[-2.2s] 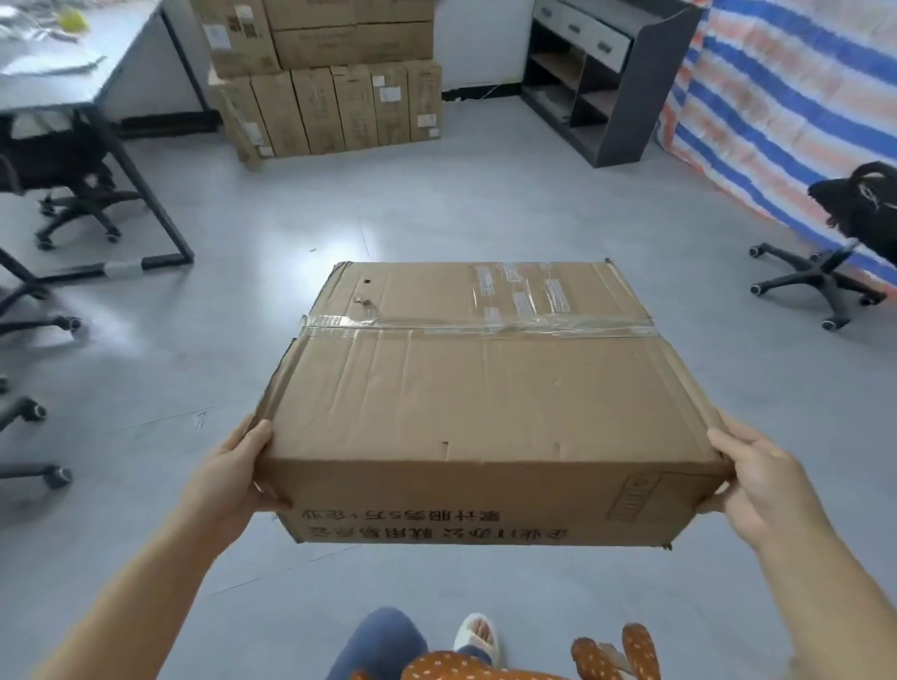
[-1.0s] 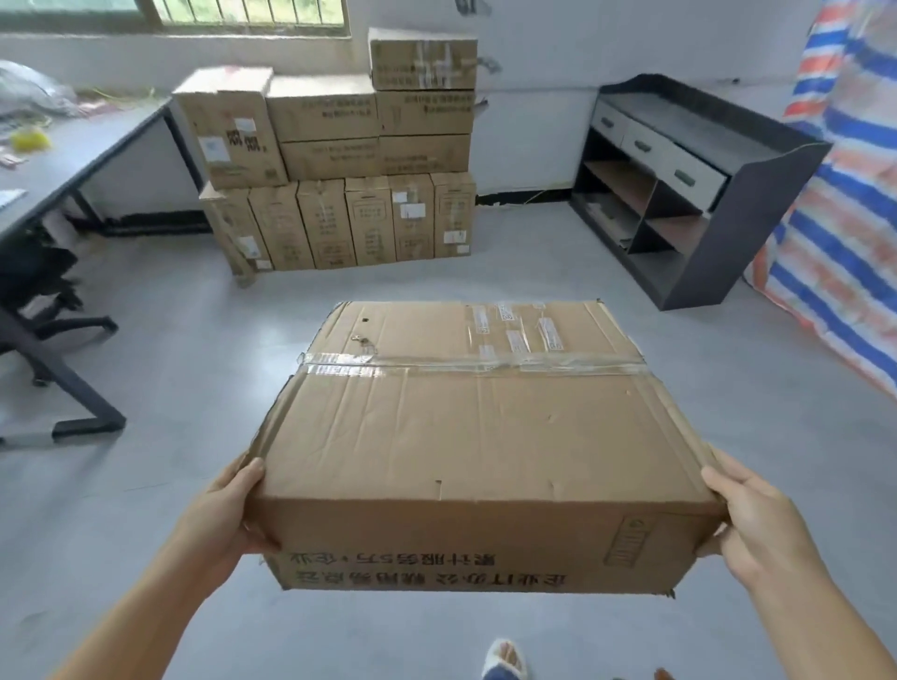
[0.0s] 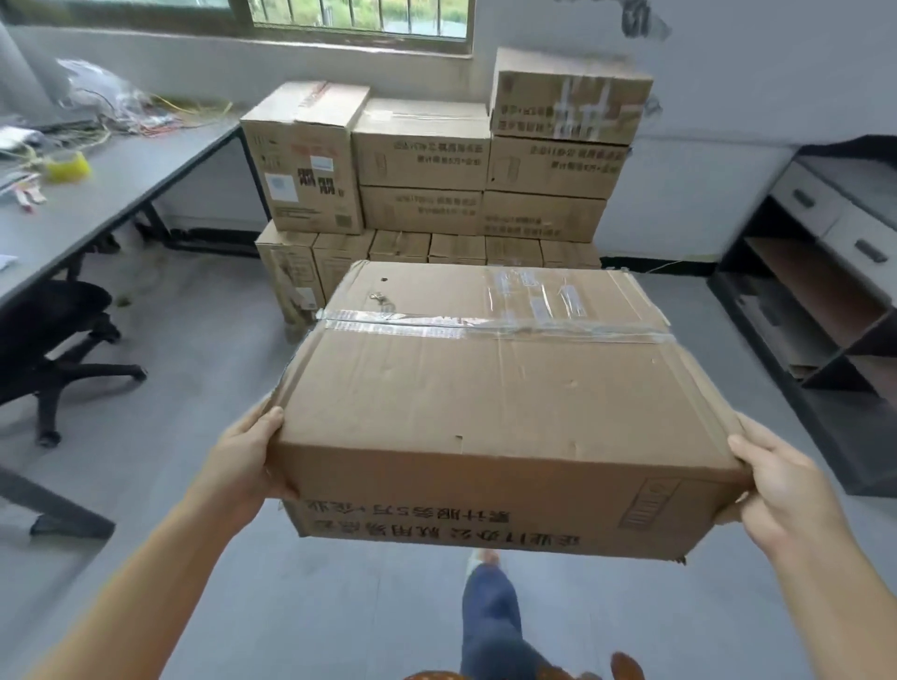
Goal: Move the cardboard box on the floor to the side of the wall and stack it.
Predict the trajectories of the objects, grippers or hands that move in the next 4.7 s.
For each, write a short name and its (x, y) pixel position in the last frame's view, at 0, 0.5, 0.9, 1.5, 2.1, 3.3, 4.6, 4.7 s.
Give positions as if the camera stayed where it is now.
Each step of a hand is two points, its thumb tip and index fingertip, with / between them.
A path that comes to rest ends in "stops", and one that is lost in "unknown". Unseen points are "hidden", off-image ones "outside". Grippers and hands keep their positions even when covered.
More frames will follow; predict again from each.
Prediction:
wide flat cardboard box with clear tape: (498, 407) (431, 193) (403, 93) (397, 22) (418, 55) (396, 38) hidden hidden
left hand: (279, 404)/(288, 382) (291, 208)/(293, 201) (286, 102)/(289, 97) (314, 23)/(320, 22) (352, 54)/(358, 51) (353, 74)/(358, 70) (354, 295)/(355, 299) (378, 341)/(379, 346)
right hand: (725, 435)/(710, 401) (567, 192)/(558, 178) (516, 97)/(507, 79) (482, 25)/(475, 6) (493, 69)/(496, 69) (413, 86)/(434, 105) (235, 353)/(233, 382) (233, 400)/(228, 431)

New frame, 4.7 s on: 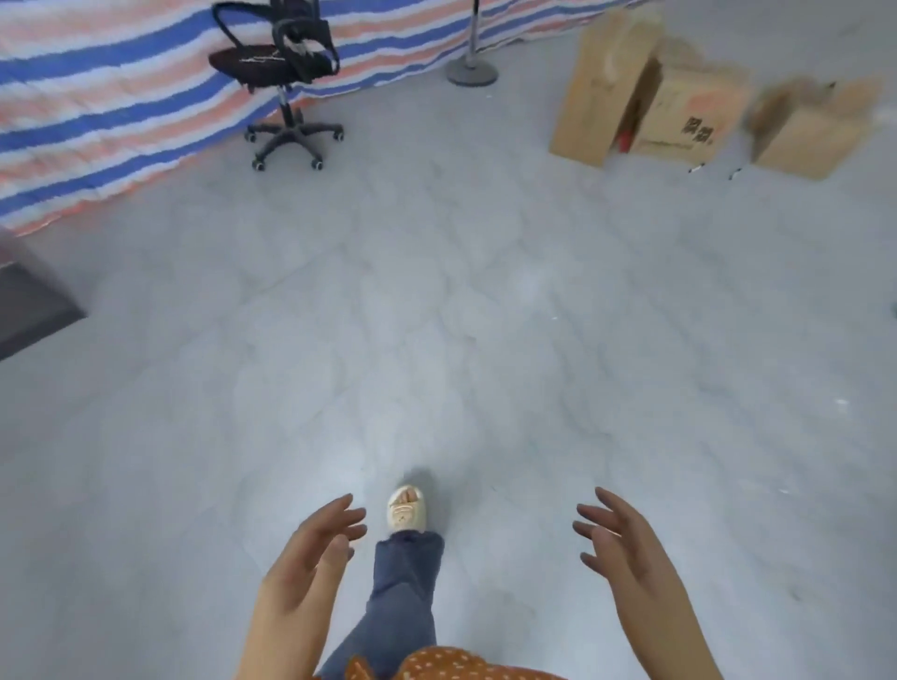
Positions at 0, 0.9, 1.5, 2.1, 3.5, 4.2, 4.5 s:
tall brown cardboard box with torn tape: (603, 88) (603, 88) (603, 88) (603, 88) (603, 88) (606, 80) (600, 69)
left hand: (348, 530)/(360, 499) (488, 169)/(512, 151) (566, 81)/(575, 75) (591, 21)/(600, 17) (599, 0)/outside (589, 26)/(586, 31) outside
right hand: (578, 517)/(587, 485) (633, 172)/(639, 177) (676, 114)/(675, 104) (691, 55)/(690, 49) (662, 11)/(661, 11) (646, 37)/(646, 38) (654, 0)/(652, 5)

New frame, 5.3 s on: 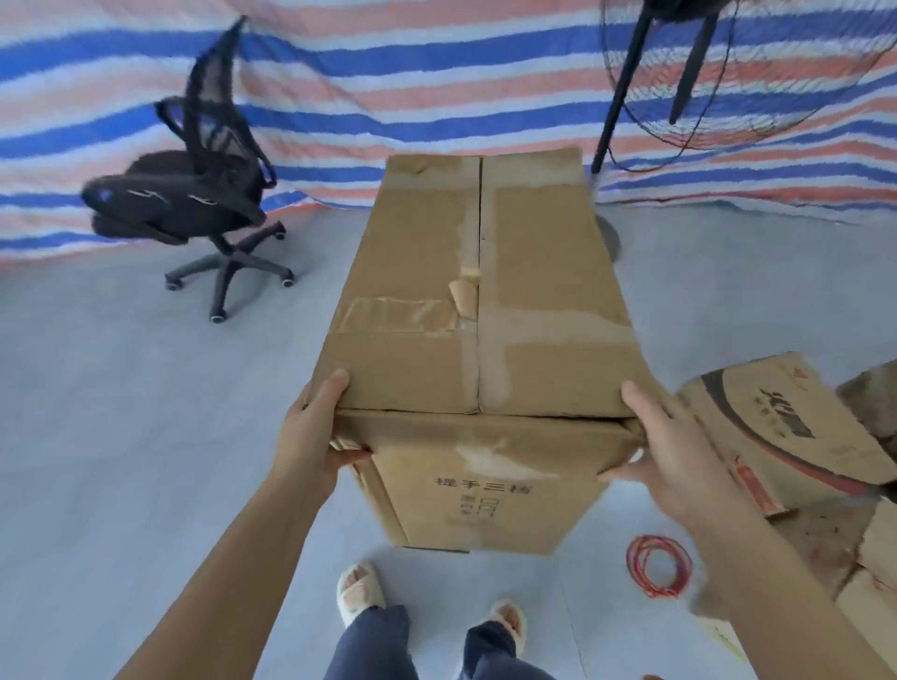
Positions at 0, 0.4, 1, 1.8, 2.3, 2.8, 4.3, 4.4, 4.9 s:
tall brown cardboard box with torn tape: (479, 358) (266, 389) outside outside outside outside outside outside outside
left hand: (337, 374)/(336, 374) outside outside outside outside outside outside outside outside
right hand: (617, 379)/(603, 367) (303, 352)/(292, 342) outside outside outside outside outside outside outside

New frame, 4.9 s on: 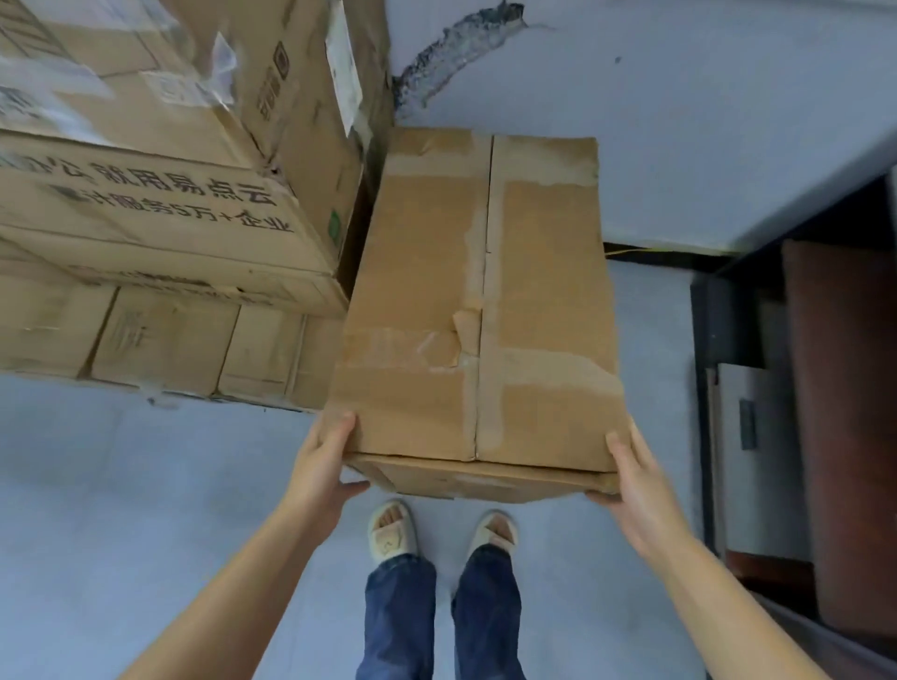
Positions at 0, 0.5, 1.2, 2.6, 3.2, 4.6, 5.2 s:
tall brown cardboard box with torn tape: (481, 315) (474, 271) (469, 255) (475, 278) (475, 278) hidden hidden
left hand: (349, 410)/(350, 402) (354, 369)/(359, 380) (339, 366)/(340, 365) unknown
right hand: (608, 432)/(603, 401) (565, 384)/(560, 364) (556, 368)/(567, 350) unknown

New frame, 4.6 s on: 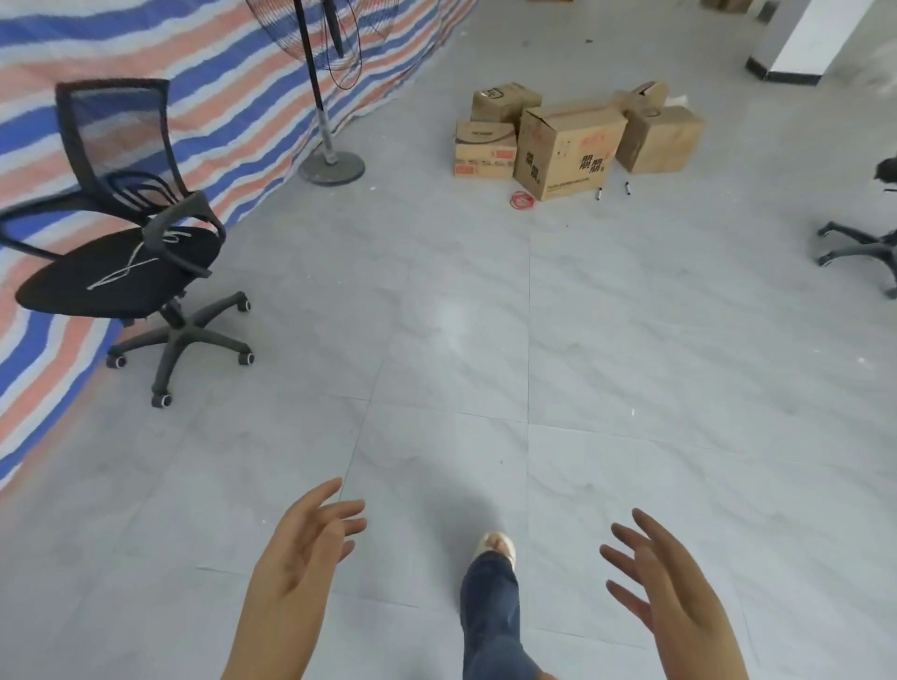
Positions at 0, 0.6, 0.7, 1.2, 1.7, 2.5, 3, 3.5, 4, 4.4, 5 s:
cardboard box with red-printed tape and loose flaps: (568, 149) (568, 149) (568, 149) (568, 149) (568, 149) (568, 149) (568, 149) (568, 149) (575, 147) (576, 133) (563, 69)
left hand: (335, 516)/(352, 480) (413, 245)/(422, 227) (412, 212)/(416, 205) (425, 84)/(426, 93) (487, 51)/(488, 57) outside/(498, 11) (514, 30)/(519, 28) (528, 91)/(524, 97) (528, 115)/(527, 119) (551, 84)/(546, 90) (537, 10)/(535, 14)
right hand: (616, 524)/(617, 507) (584, 246)/(575, 229) (564, 226)/(557, 210) (522, 115)/(524, 113) (576, 74)/(573, 65) (555, 32)/(555, 28) (576, 40)/(576, 43) (565, 111)/(570, 121) (560, 127)/(564, 143) (587, 104)/(587, 111) (597, 21)/(597, 26)

